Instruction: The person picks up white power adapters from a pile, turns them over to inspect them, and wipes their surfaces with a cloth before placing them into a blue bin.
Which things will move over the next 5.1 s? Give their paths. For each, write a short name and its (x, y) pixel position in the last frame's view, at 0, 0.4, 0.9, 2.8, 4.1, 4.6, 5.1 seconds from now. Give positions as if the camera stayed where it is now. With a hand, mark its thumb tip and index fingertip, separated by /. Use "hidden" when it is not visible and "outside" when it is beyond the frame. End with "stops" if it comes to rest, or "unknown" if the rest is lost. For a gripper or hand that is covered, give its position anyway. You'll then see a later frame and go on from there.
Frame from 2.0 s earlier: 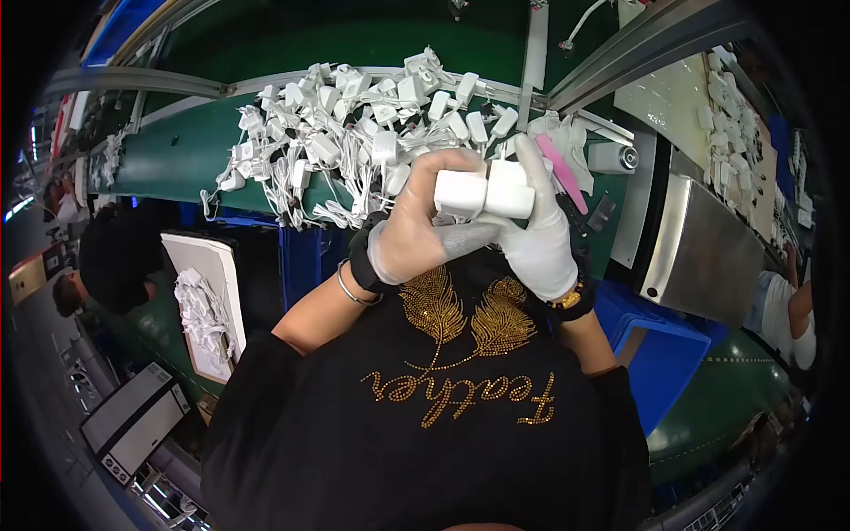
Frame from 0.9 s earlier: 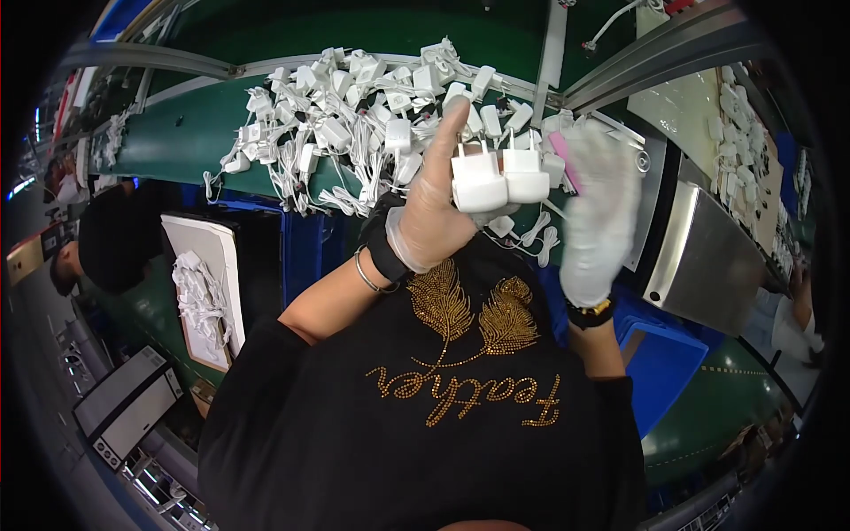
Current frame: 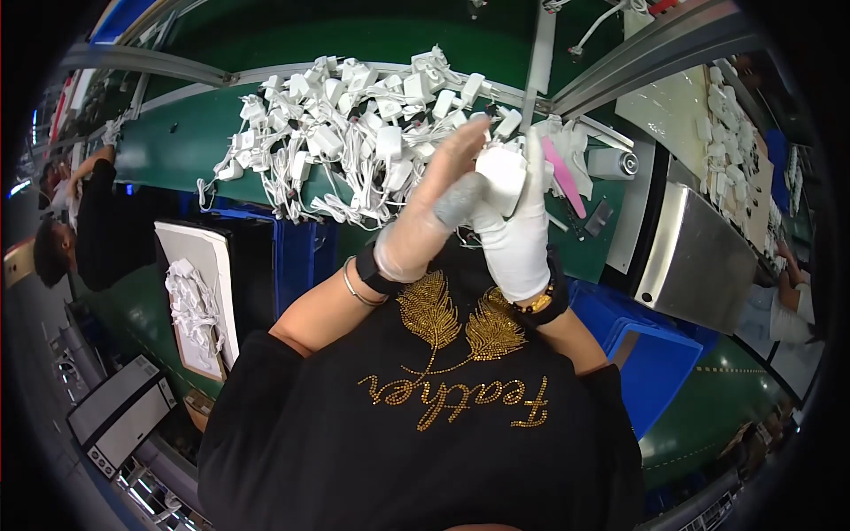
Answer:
white power adapter with cord: (499, 177) (467, 157) (537, 158) hidden hidden hidden hidden
white power adapter with cord: (506, 168) (503, 164) (571, 153) hidden hidden hidden hidden
white power adapter with cord: hidden hidden hidden (371, 125) (454, 163) (452, 176) (507, 158)
white power adapter with cord: (471, 88) (471, 88) (471, 88) (471, 88) (524, 177) (500, 174) (525, 151)
left hand: (483, 177)/(489, 140) (431, 122)/(483, 116) (502, 170)/(495, 108) (380, 138)/(358, 108) (476, 199)/(452, 132) (472, 206)/(457, 146) (493, 174)/(494, 118)
right hand: (456, 193)/(524, 129) (462, 201)/(524, 125) (550, 168)/(562, 119) (522, 96)/(535, 71) (492, 212)/(518, 142) (463, 203)/(514, 125) (495, 181)/(528, 127)

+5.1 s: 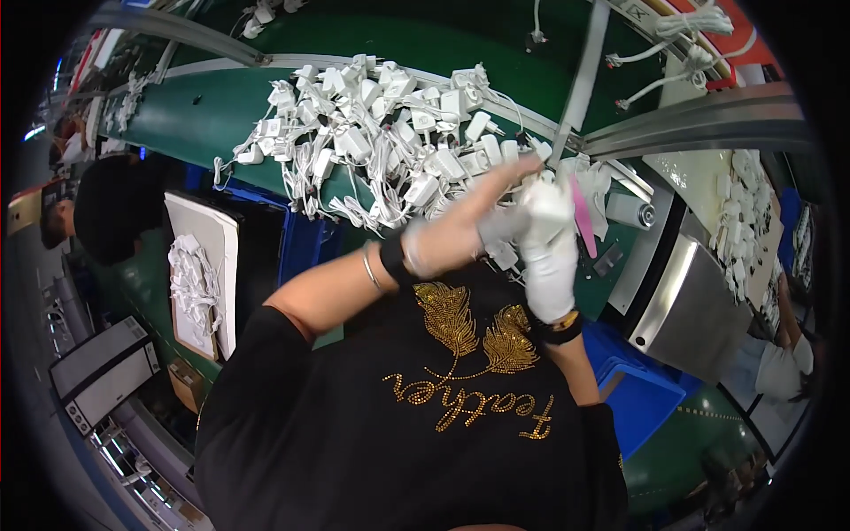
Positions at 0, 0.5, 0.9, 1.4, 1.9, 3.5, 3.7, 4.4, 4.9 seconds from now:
white power adapter with cord: (534, 202) (594, 235) (624, 256) (758, 269) (756, 314) hidden hidden hidden hidden
white power adapter with cord: (552, 199) (612, 191) (620, 205) (768, 250) (779, 302) hidden hidden hidden hidden
white power adapter with cord: hidden (461, 92) (394, 48) (337, 129) (401, 150) (376, 160) (428, 159) (459, 178) (478, 223)
white power adapter with cord: hidden hidden hidden hidden hidden hidden hidden (525, 210) (529, 235)
left hand: (517, 213)/(527, 158) (431, 107)/(464, 101) (426, 80)/(427, 38) (335, 139)/(364, 90) (418, 150)/(407, 113) (357, 148)/(373, 129) (423, 174)/(419, 126) (473, 210)/(458, 145) (492, 256)/(481, 204)
right hand: (519, 225)/(558, 172) (623, 207)/(562, 166) (615, 236)/(600, 241) (768, 259)/(759, 231) (776, 322)/(768, 286) (608, 192)/(617, 165) (433, 173)/(440, 159) (492, 234)/(529, 161) (495, 248)/(526, 206)

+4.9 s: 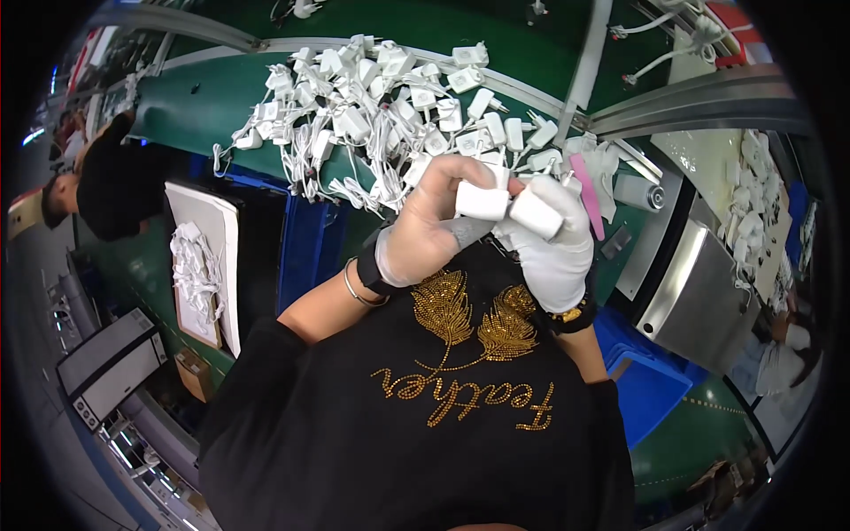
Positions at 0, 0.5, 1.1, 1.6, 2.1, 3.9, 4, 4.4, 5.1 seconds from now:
white power adapter with cord: (482, 198) (492, 220) (497, 224) (481, 221) (484, 216) (748, 279) (764, 259) hidden hidden
white power adapter with cord: (537, 212) (536, 217) (535, 216) (524, 216) (528, 214) (770, 262) (772, 241) hidden hidden
white power adapter with cord: hidden hidden hidden hidden hidden (391, 146) (384, 154) (396, 157) (425, 141)
white power adapter with cord: (471, 142) (471, 142) (471, 142) (471, 142) (471, 142) (471, 142) (471, 142) (471, 142) (467, 159)
left hand: (497, 234)/(485, 178) (509, 242)/(500, 200) (511, 243)/(501, 199) (504, 244)/(493, 196) (510, 244)/(493, 190) (405, 166)/(390, 119) (401, 171)/(384, 123) (411, 184)/(390, 128) (443, 163)/(423, 106)
right hand: (500, 226)/(533, 182) (511, 225)/(538, 155) (547, 196)/(539, 158) (534, 219)/(530, 168) (541, 216)/(547, 159) (765, 281)/(742, 243) (777, 280)/(762, 261) (714, 192)/(725, 185) (473, 135)/(477, 125)

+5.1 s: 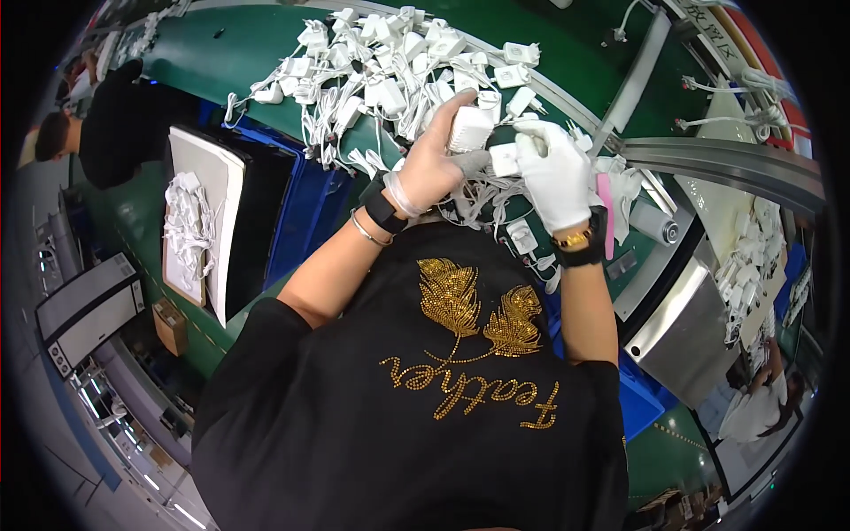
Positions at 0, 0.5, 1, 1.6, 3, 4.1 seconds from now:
white power adapter with cord: (470, 130) (514, 163) (523, 176) (520, 197) (626, 203) (753, 330)
white power adapter with cord: (509, 158) (560, 199) (609, 206) (569, 212) (645, 162) (768, 318)
left hand: (483, 156)/(475, 95) (516, 179)/(533, 145) (537, 229)/(533, 131) (524, 231)/(533, 160) outside (446, 172)/(455, 139)
right hand: (518, 135)/(524, 126) (560, 206)/(568, 144) (589, 220)/(620, 170) (531, 234)/(582, 179) (650, 192)/(605, 140) (757, 342)/(760, 325)

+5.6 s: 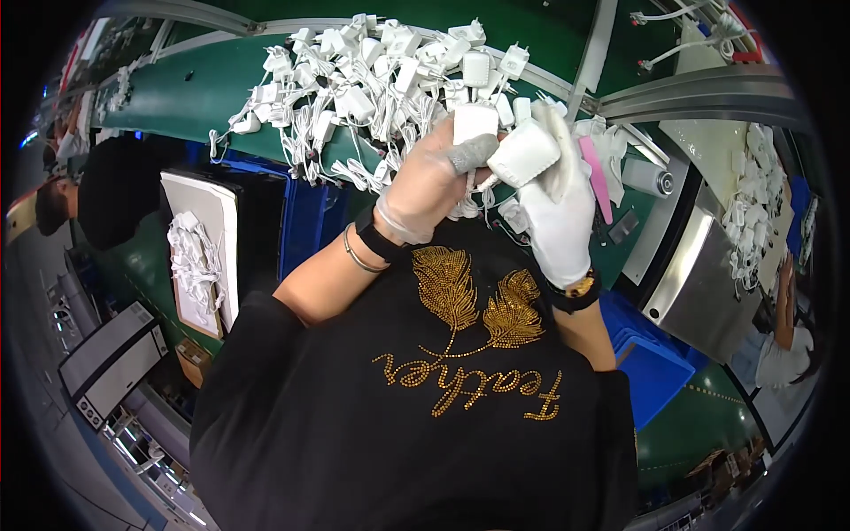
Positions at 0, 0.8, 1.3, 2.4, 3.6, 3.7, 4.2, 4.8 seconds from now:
white power adapter with cord: (474, 129) (486, 150) (486, 167) (480, 147) (649, 226) (651, 227) (794, 377) hidden
white power adapter with cord: (523, 154) (551, 167) (546, 186) (521, 162) (636, 160) (638, 160) hidden hidden
white power adapter with cord: hidden hidden hidden hidden (387, 60) (400, 64) (422, 88) (405, 124)
left hand: (488, 138)/(493, 113) (488, 169)/(489, 117) (498, 202)/(493, 136) (455, 116)/(489, 109) (405, 65)/(401, 29) (420, 78)/(415, 47) (429, 108)/(430, 81) (432, 150)/(400, 89)
right hand: (513, 175)/(542, 110) (523, 186)/(550, 132) (509, 206)/(550, 153) (498, 188)/(546, 129) (640, 194)/(615, 180) (642, 197)/(618, 183) (794, 378)/(804, 331) (755, 210)/(766, 214)

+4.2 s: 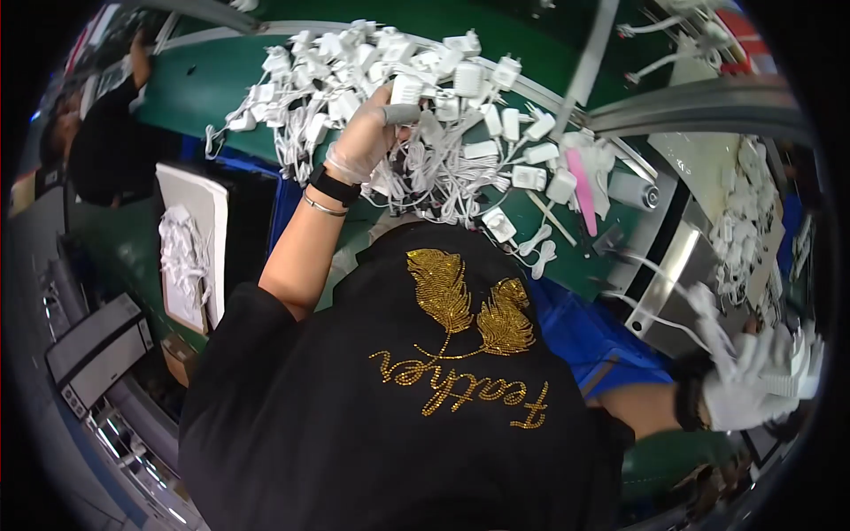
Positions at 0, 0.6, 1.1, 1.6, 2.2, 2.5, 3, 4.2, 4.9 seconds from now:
white power adapter with cord: (405, 97) (386, 131) (418, 134) (424, 139) (424, 154) (434, 176) (442, 191) (605, 215) (771, 298)
white power adapter with cord: (506, 72) (506, 72) (499, 67) (543, 143) (479, 158) (483, 185) (502, 201) (589, 149) (785, 275)
white power adapter with cord: hidden hidden hidden hidden hidden hidden hidden (443, 50) (393, 100)
left hand: (411, 116)/(414, 90) (410, 157)/(383, 97) (430, 170)/(414, 92) (439, 173)/(425, 107) (462, 174)/(436, 116) (461, 203)/(449, 138) (472, 228)/(470, 171) (436, 69)/(433, 38) (376, 123)/(395, 87)
right hand: (784, 379)/(793, 330) (741, 215)/(753, 219) (485, 65)/(520, 58) (531, 147)/(525, 117) (459, 193)/(500, 121) (458, 219)/(478, 138) (466, 223)/(492, 169) (600, 189)/(561, 165) (787, 278)/(780, 269)

